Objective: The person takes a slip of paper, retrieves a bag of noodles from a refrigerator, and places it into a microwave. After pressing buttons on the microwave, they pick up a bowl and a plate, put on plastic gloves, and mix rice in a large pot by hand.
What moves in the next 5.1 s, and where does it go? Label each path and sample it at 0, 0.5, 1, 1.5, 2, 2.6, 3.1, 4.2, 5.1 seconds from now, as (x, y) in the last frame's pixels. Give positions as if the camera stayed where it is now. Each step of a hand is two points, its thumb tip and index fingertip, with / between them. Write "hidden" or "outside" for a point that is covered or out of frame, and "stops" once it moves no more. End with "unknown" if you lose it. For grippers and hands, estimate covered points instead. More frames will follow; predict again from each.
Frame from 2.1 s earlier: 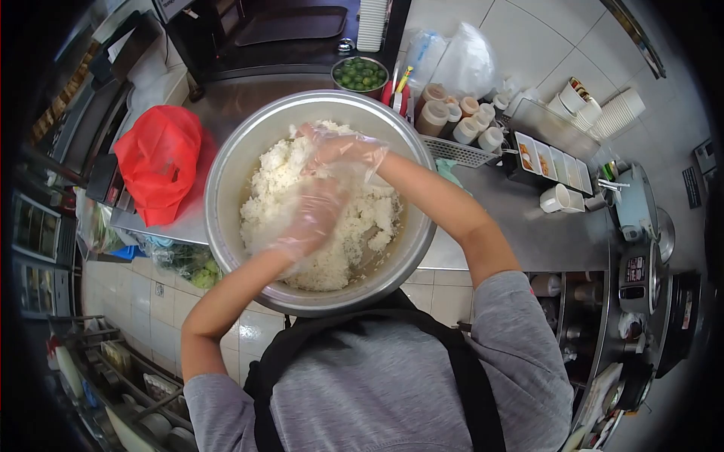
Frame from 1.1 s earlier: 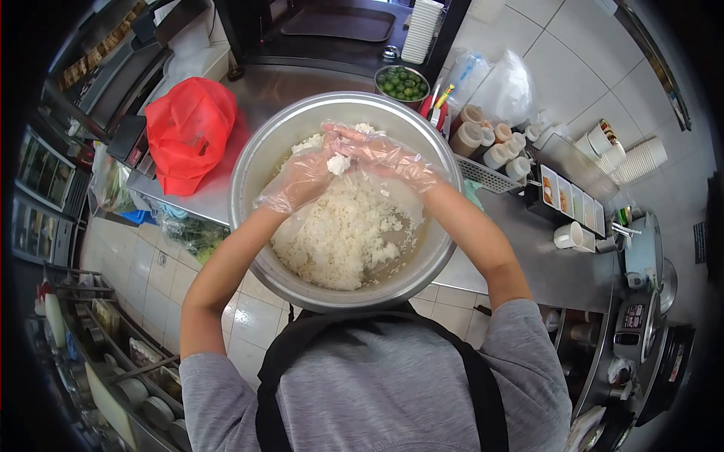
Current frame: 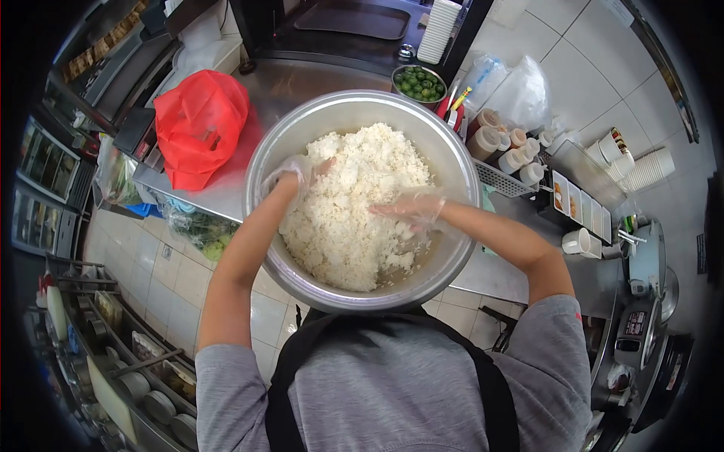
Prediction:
left hand: (330, 166)/(305, 168) (349, 177)/(338, 188) (344, 172)/(338, 180) (346, 168)/(347, 158) (328, 155)/(326, 139) (297, 118)/(295, 119) (302, 139)/(302, 134) (268, 117)/(272, 111) (340, 239)/(324, 214)
right hand: (369, 215)/(374, 208) (374, 177)/(372, 183) (373, 185)/(378, 188) (365, 176)/(363, 167) (364, 181)/(365, 185) (357, 221)/(339, 206) (349, 237)/(353, 222) (278, 195)/(275, 189) (370, 246)/(351, 204)

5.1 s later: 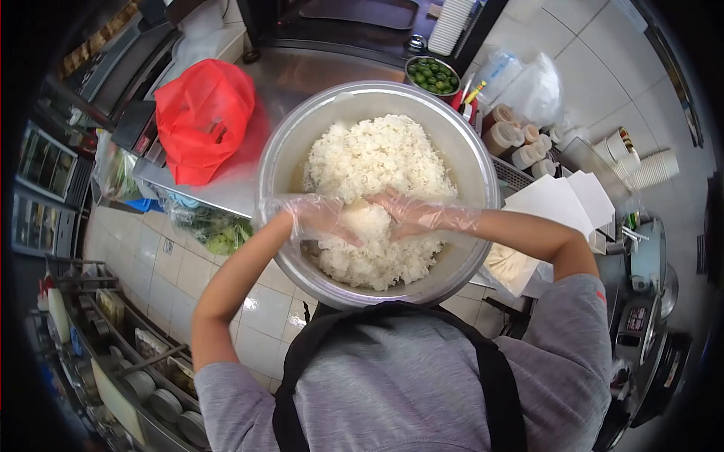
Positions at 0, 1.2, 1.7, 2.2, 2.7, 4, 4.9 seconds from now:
cooked white rice: (376, 201) (388, 205) (388, 202) (390, 203) (385, 205) (387, 201) (387, 192)
left hand: (362, 238)/(342, 210) (379, 201)/(374, 156) (375, 181)/(375, 160) (373, 160)/(376, 153) (368, 167)/(362, 151) (368, 181)/(363, 160) (358, 204)/(359, 208)
right hand: (390, 242)/(370, 199) (392, 214)/(398, 158) (385, 206)/(389, 159) (368, 189)/(370, 167) (384, 165)/(386, 146) (383, 177)/(382, 161) (392, 202)/(379, 203)

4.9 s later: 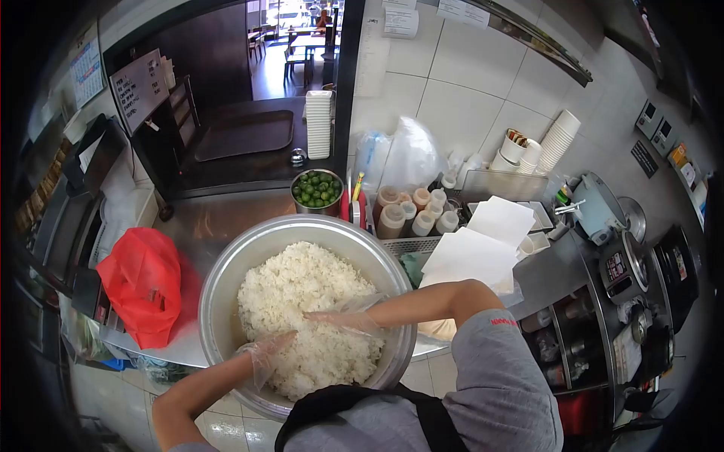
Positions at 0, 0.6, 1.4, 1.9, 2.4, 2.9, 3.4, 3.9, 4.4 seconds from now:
cooked white rice: (310, 316) (308, 324) (301, 330) (301, 329) (307, 329) (298, 327) (297, 325) (299, 322) (303, 319)
left hand: (289, 336)/(295, 336) (299, 337)/(302, 326) (280, 325)/(268, 295) (212, 299)/(213, 291) (233, 306)/(230, 296) (274, 358)/(252, 311) (254, 316)/(257, 311) (273, 325)/(253, 295) (271, 307)/(263, 295)
right hand: (314, 326)/(309, 326) (310, 324)/(310, 331) (348, 332)/(334, 319) (347, 336)/(306, 345) (337, 350)/(326, 336) (298, 350)/(285, 348) (285, 340)/(261, 346) (286, 303)/(274, 295) (293, 316)/(276, 279)

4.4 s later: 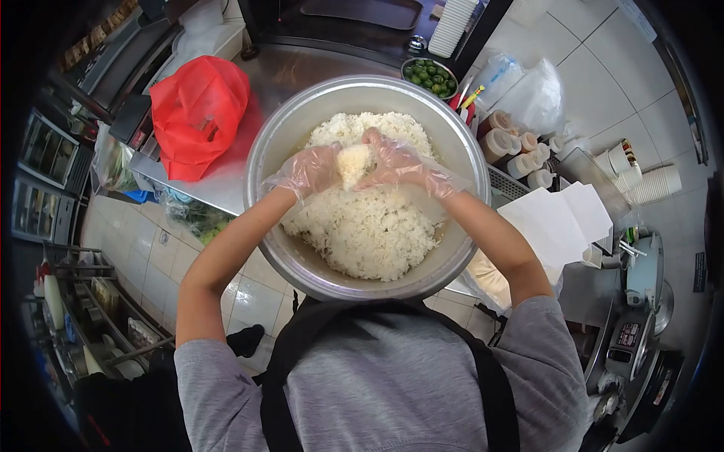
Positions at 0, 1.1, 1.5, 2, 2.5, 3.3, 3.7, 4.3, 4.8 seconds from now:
left hand: (338, 170)/(334, 154) (349, 125)/(351, 122) (361, 123)/(343, 116) (347, 132)/(345, 133) (385, 190)/(373, 166) (358, 154)/(352, 156) (355, 138)/(355, 140) (328, 201)/(325, 161) (367, 199)/(366, 186)
right hand: (360, 188)/(357, 143) (362, 158)/(359, 129) (368, 144)/(370, 124) (367, 124)/(372, 102) (380, 201)/(407, 146) (375, 177)/(385, 155) (372, 170)/(362, 168) (388, 217)/(390, 181) (371, 201)/(371, 188)

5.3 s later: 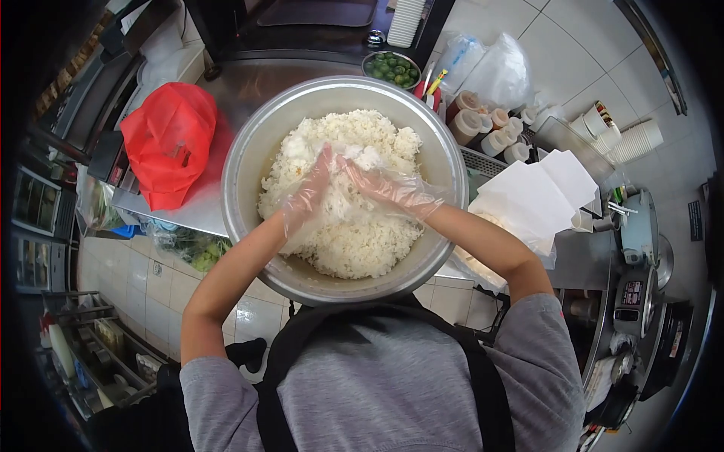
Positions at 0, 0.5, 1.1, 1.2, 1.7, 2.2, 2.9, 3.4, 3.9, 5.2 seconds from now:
left hand: (330, 148)/(338, 154) (312, 187)/(311, 138) (359, 150)/(346, 145) (364, 150)/(362, 151) (332, 135)/(328, 141) (324, 137)/(317, 135) (296, 205)/(291, 189) (311, 205)/(321, 190) (310, 209)/(333, 191) (317, 253)/(299, 248)
right hand: (354, 185)/(351, 174) (386, 162)/(401, 136) (371, 138)/(375, 133) (364, 134)/(367, 134) (350, 155)/(359, 141) (339, 149)/(332, 140) (380, 183)/(383, 184) (350, 154)/(351, 167) (357, 190)/(352, 184) (389, 237)/(366, 235)

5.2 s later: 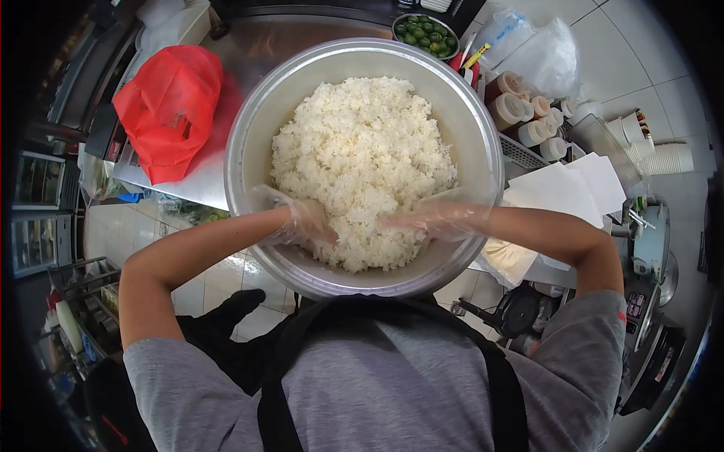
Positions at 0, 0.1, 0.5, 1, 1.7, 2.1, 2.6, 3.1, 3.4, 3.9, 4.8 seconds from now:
left hand: (332, 241)/(312, 232) (339, 226)/(332, 232) (327, 223)/(338, 209) (346, 196)/(348, 194) (301, 185)/(300, 162) (348, 152)/(344, 156) (356, 157)/(346, 151) (340, 167)/(331, 155) (328, 188)/(315, 184) (351, 191)/(346, 185) (343, 183)/(355, 137)
right hand: (416, 237)/(388, 224) (404, 242)/(385, 212) (402, 234)/(375, 189) (386, 184)/(379, 187) (417, 174)/(404, 152) (377, 141)/(380, 136) (374, 166)/(364, 154) (421, 143)/(389, 151) (410, 188)/(395, 181) (380, 184)/(366, 178) (382, 195)/(369, 143)

